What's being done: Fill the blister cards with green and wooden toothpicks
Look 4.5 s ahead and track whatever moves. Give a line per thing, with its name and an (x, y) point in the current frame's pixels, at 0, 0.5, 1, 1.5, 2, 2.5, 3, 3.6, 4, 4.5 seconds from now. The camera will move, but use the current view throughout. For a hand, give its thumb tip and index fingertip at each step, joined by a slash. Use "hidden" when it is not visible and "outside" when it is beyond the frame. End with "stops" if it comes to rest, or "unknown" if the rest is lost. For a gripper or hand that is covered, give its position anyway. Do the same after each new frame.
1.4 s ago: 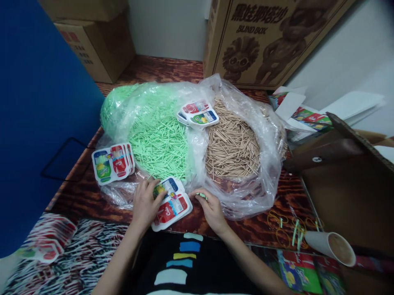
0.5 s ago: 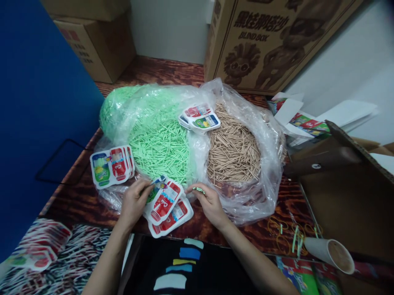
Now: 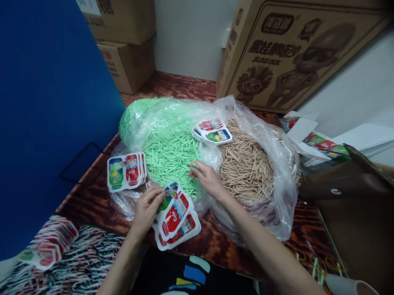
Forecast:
green and red soda-print pouch: (173, 210) (182, 205) (194, 211) (204, 196) (206, 213) (212, 214) (203, 206) stops
bunch of green toothpicks: (195, 166) (191, 156) (199, 173) hidden hidden hidden hidden hidden hidden hidden
bunch of wooden toothpicks: hidden hidden hidden hidden hidden hidden hidden (249, 162) (249, 157) (265, 177)
left hand: (164, 194)/(166, 196) (174, 192)/(175, 192) (186, 194)/(186, 194) (191, 190)/(192, 188) (201, 215)/(200, 212) (213, 216)/(210, 217) (208, 206)/(204, 207) (210, 210)/(206, 209) stops
right hand: (190, 170)/(186, 170) (187, 158)/(186, 162) (201, 159)/(198, 164) (208, 189)/(202, 177) (215, 201)/(208, 194) (222, 204)/(229, 220) (238, 179)/(235, 177) (245, 161)/(243, 164) (246, 159)/(246, 163) (256, 176)/(255, 178)

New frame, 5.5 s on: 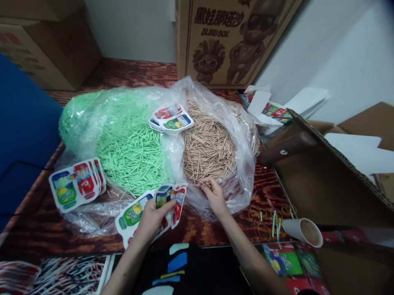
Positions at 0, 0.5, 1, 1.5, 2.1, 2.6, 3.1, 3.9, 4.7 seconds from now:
green and red soda-print pouch: (171, 201) (185, 192) (195, 186) (189, 185) (170, 187) (167, 195) (167, 196) (173, 196) (168, 196)
bunch of wooden toothpicks: (206, 184) (204, 187) (209, 188) (204, 201) (208, 188) (203, 187) (198, 186) (191, 171) hidden
left hand: (176, 201)/(175, 197) (189, 194)/(189, 189) (198, 188)/(195, 189) (195, 187)/(193, 187) (177, 189)/(176, 182) (174, 196)/(172, 193) (171, 195)/(171, 193) (173, 195)/(174, 194) (167, 193)/(169, 191)
right hand: (202, 184)/(201, 184) (198, 188)/(195, 188) (202, 184)/(198, 181) (198, 195)/(194, 190) (205, 186)/(202, 188) (198, 186)/(193, 189) (192, 186)/(187, 189) (196, 159)/(193, 161) (177, 186)/(172, 190)

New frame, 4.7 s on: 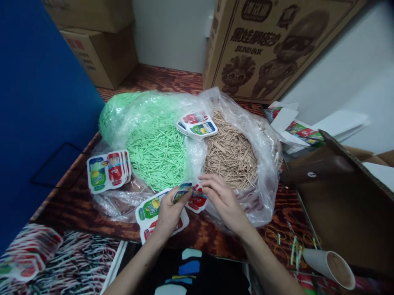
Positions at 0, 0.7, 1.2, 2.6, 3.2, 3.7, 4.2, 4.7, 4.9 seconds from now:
green and red soda-print pouch: (191, 196) (106, 169) stops
left hand: (190, 193)/(191, 191) (107, 167)/(95, 160) (160, 204)/(158, 195) stops
right hand: (206, 187)/(199, 190) (188, 193)/(184, 195) (178, 179)/(177, 183) (183, 175)/(183, 177) (176, 174)/(183, 159) (177, 169)/(176, 160) (180, 166)/(179, 164) (178, 154)/(178, 155) (175, 155)/(176, 154)

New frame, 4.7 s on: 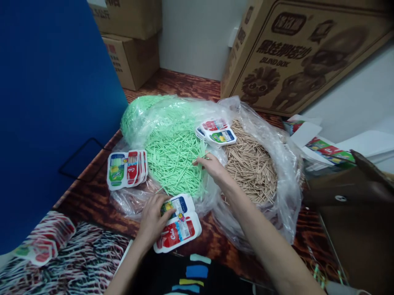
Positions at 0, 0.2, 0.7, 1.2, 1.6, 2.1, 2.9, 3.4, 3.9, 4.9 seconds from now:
bunch of green toothpicks: (202, 161) (198, 167) (201, 182) (205, 193) (210, 182) (203, 166) (201, 196) (209, 219) (207, 195) (209, 194)
left hand: (172, 208)/(172, 200) (172, 207)/(172, 201) (172, 187)/(172, 181) (204, 177)/(206, 175) (188, 163)/(184, 152) (203, 184)/(200, 195) (203, 182)/(208, 178) (175, 195)/(178, 193) (175, 208)/(174, 197) (166, 201)/(161, 205)
right hand: (197, 160)/(196, 161) (193, 160)/(194, 160) (193, 173)/(191, 170) (191, 186)/(194, 183) (199, 171)/(198, 171) (197, 159)/(198, 159) (190, 202)/(193, 202) (206, 220)/(204, 221) (205, 199)/(201, 201) (205, 195)/(199, 196)

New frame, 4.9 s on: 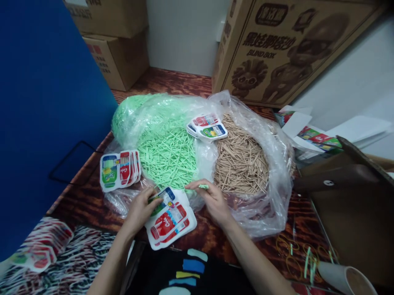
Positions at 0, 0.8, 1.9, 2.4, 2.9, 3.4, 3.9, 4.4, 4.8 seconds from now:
green and red soda-print pouch: (167, 215) (166, 210) (174, 205) (197, 217) (219, 224) (219, 215) (211, 213) (213, 220) (213, 218)
bunch of green toothpicks: (199, 188) (207, 215) (209, 214) (220, 205) (229, 188) hidden hidden hidden hidden
left hand: (161, 199)/(155, 203) (158, 196)/(154, 198) (163, 193)/(162, 190) (184, 204)/(186, 206) (205, 203)/(206, 205) (207, 203)/(209, 200) (210, 213)/(209, 217) (216, 216)/(215, 213) (214, 223)/(213, 216)
right hand: (196, 189)/(191, 191) (202, 215)/(196, 216) (203, 213)/(197, 214) (215, 204)/(209, 204) (225, 183)/(222, 185) (224, 205)/(217, 201) (224, 211)/(227, 221) (222, 208)/(229, 221) (219, 210)/(226, 220)

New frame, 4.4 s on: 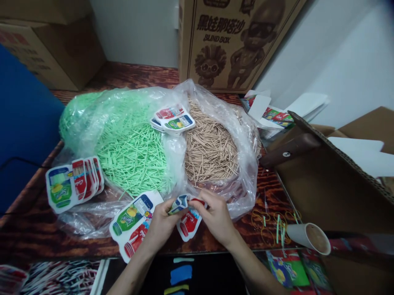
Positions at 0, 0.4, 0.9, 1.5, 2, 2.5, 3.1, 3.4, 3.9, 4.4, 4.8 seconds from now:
green and red soda-print pouch: (186, 214) (185, 213) (180, 220) (180, 218) (180, 218) (180, 218) (183, 213) (191, 214) (169, 203) (175, 205) (174, 201)
bunch of wooden toothpicks: hidden hidden hidden hidden hidden (214, 149) (204, 192) (204, 199) (207, 193) stops
left hand: (188, 209)/(188, 207) (186, 217)/(185, 210) (183, 216)/(181, 219) (181, 215)/(177, 219) (181, 215)/(178, 218) (181, 215)/(180, 217) (184, 210)/(186, 206) (190, 211)/(191, 209) (175, 199)/(169, 196) (177, 204)/(173, 205) (175, 202)/(174, 201)
right hand: (190, 200)/(199, 212) (187, 203)/(196, 212) (197, 182)/(197, 187) (199, 173)/(199, 168) (201, 166)/(200, 167) (208, 149)/(210, 150) (202, 193)/(200, 194) (195, 207)/(192, 206) (204, 196)/(200, 194) (204, 197)/(199, 198) (204, 197)/(199, 198)

